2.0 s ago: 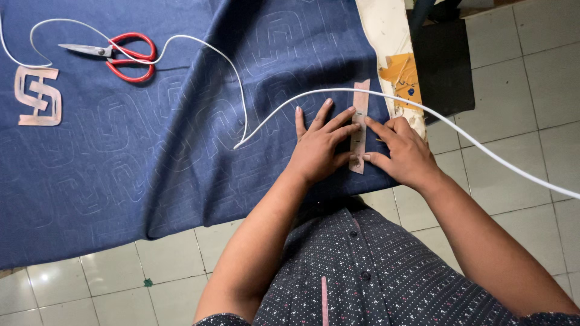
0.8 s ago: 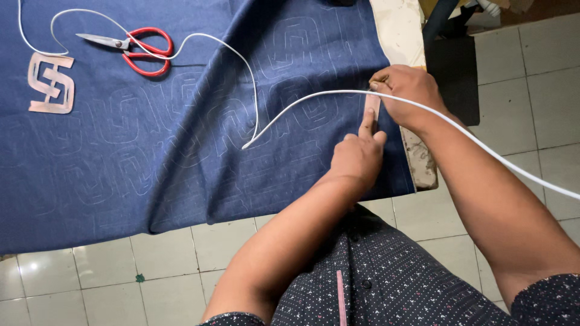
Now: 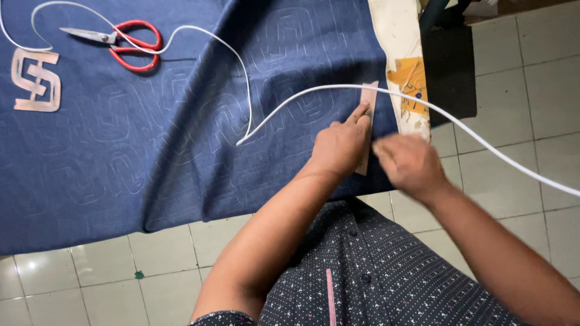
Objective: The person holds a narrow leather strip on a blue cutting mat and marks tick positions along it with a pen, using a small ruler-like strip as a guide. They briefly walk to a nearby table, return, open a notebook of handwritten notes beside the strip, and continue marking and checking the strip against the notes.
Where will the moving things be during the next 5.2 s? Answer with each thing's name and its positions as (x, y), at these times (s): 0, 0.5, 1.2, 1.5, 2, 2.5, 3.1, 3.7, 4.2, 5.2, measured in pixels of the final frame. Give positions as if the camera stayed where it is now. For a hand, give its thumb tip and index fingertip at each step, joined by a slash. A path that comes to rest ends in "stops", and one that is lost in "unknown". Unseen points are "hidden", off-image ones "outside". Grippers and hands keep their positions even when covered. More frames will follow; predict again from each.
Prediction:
pink slotted template strip: (367, 127) (366, 129) (364, 128) (364, 129) (364, 129) (365, 129) (365, 130) (375, 146) (404, 156) (404, 188)
thin metal marking pen: (386, 132) (385, 187) (378, 131) (386, 119) (383, 119) (382, 129) (385, 147) hidden hidden hidden
left hand: (359, 138)/(361, 126) (355, 138)/(361, 132) (355, 140)/(364, 114) (351, 152)/(356, 129) (349, 150)/(357, 130) (351, 154)/(356, 132) (350, 153)/(357, 130) (361, 183)/(366, 138) (335, 207)/(320, 178) (333, 211)/(323, 182)
right hand: (377, 151)/(379, 149) (370, 183)/(370, 178) (367, 130)/(368, 128) (386, 122)/(385, 117) (379, 120)/(378, 117) (379, 130)/(378, 126) (382, 147)/(381, 143) (366, 177)/(376, 148) (408, 194)/(434, 166) (422, 214)/(415, 211)

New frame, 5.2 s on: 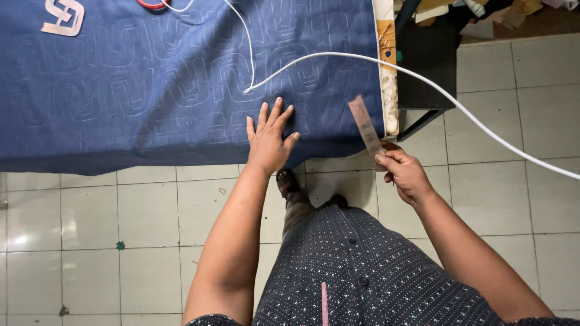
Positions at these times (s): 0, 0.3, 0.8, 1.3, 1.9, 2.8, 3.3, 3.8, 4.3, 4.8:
pink slotted template strip: (367, 131) (385, 127) (348, 132) (314, 64) (317, 67) (300, 56) outside outside outside (263, 126)
left hand: (297, 137)/(291, 107) (296, 140)/(291, 109) (274, 145)/(274, 116) (132, 107)/(115, 86) (112, 98)/(88, 79) (127, 92)/(97, 77) (130, 83)/(101, 73) (129, 78)/(102, 68) (124, 81)/(95, 70) (117, 87)/(87, 77)
right hand: (380, 156)/(376, 156) (394, 151)/(388, 153) (343, 166)/(339, 167) (308, 92)/(309, 96) (312, 96)/(313, 101) (301, 83)/(308, 91) (311, 5)/(316, 10) outside outside (290, 127)/(294, 131)

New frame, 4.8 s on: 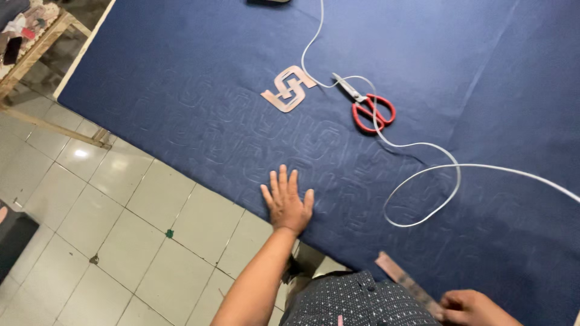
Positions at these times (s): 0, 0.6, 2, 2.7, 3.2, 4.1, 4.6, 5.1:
pink slotted template strip: (409, 285) (259, 180) (121, 33) (121, 33) (121, 33) (100, 18) stops
left hand: (311, 192)/(292, 171) (176, 238)/(180, 226) (61, 66)/(62, 47) (65, 70)/(69, 52) (44, 60)/(48, 48) (76, 15)/(79, 2) (77, 13)/(81, 1) (75, 11)/(75, 2)
right hand: (443, 311)/(442, 314) (261, 202)/(269, 196) (108, 59)/(113, 49) (110, 60)/(117, 49) (104, 60)/(112, 54) (81, 22)/(88, 10) (79, 19)/(87, 7) (79, 12)/(96, 15)

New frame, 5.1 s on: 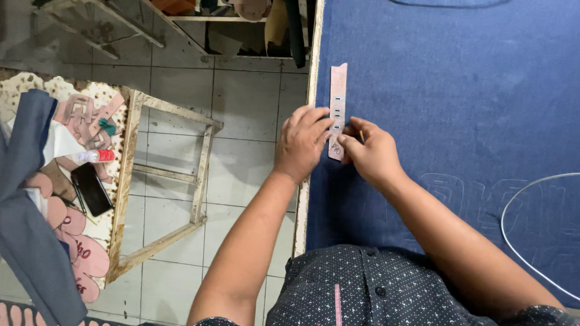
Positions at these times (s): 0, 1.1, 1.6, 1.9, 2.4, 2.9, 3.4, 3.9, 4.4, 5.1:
left hand: (329, 133)/(332, 119) (327, 139)/(330, 113) (326, 138)/(329, 113) (325, 137)/(329, 113) (327, 146)/(331, 115) (328, 144)/(333, 112) (352, 139)/(342, 115) (359, 150)/(354, 133) (340, 120)/(339, 107) (326, 130)/(334, 107)
right hand: (342, 135)/(349, 119) (345, 149)/(345, 121) (345, 148)/(343, 121) (343, 147)/(342, 119) (341, 147)/(343, 118) (342, 146)/(343, 118) (352, 92)/(350, 88) (322, 116)/(327, 115) (335, 46)/(338, 50) (350, 131)/(351, 130)

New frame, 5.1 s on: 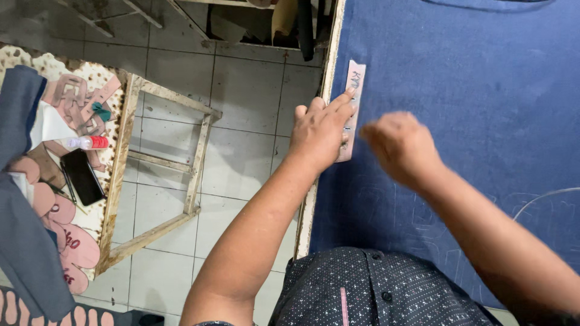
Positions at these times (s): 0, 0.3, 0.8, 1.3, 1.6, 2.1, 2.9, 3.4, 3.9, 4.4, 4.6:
pink slotted template strip: (352, 111) (350, 112) (349, 112) (350, 111) (350, 111) (351, 111) (354, 112) (377, 113) stops
thin metal marking pen: hidden (359, 163) (361, 146) (364, 128) (359, 126) (366, 113) (398, 113) hidden hidden hidden hidden
left hand: (341, 134)/(352, 110) (341, 138)/(346, 122) (339, 117)/(346, 122) (339, 138)/(348, 117) (341, 139)/(340, 125) (341, 139)/(340, 125) (341, 139)/(353, 111) (360, 139)/(374, 111) stops
right hand: (368, 136)/(368, 136) (362, 169)/(363, 164) (345, 160)/(345, 155) (366, 130)/(370, 127) (359, 130)/(362, 126) (368, 113)/(370, 110) (402, 115)/(394, 109) (379, 161)/(385, 127) stops

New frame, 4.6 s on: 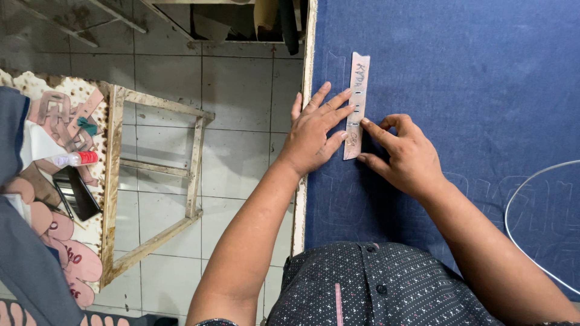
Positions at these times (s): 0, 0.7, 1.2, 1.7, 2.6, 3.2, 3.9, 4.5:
thin metal marking pen: hidden hidden hidden hidden (376, 53) (369, 158) (370, 140) (371, 124)
left hand: (344, 135)/(355, 110) (348, 153)/(357, 112) (348, 154)/(354, 116) (370, 140)/(359, 131) (356, 131)/(356, 113) (348, 145)/(361, 103) (347, 115)/(361, 108) (351, 140)/(349, 113)
right hand: (362, 159)/(364, 121) (362, 159)/(365, 121) (368, 155)/(365, 122) (347, 100)/(350, 95) (382, 47)/(384, 50) (376, 170)/(375, 164) (357, 158)/(355, 153) (375, 126)/(380, 123)

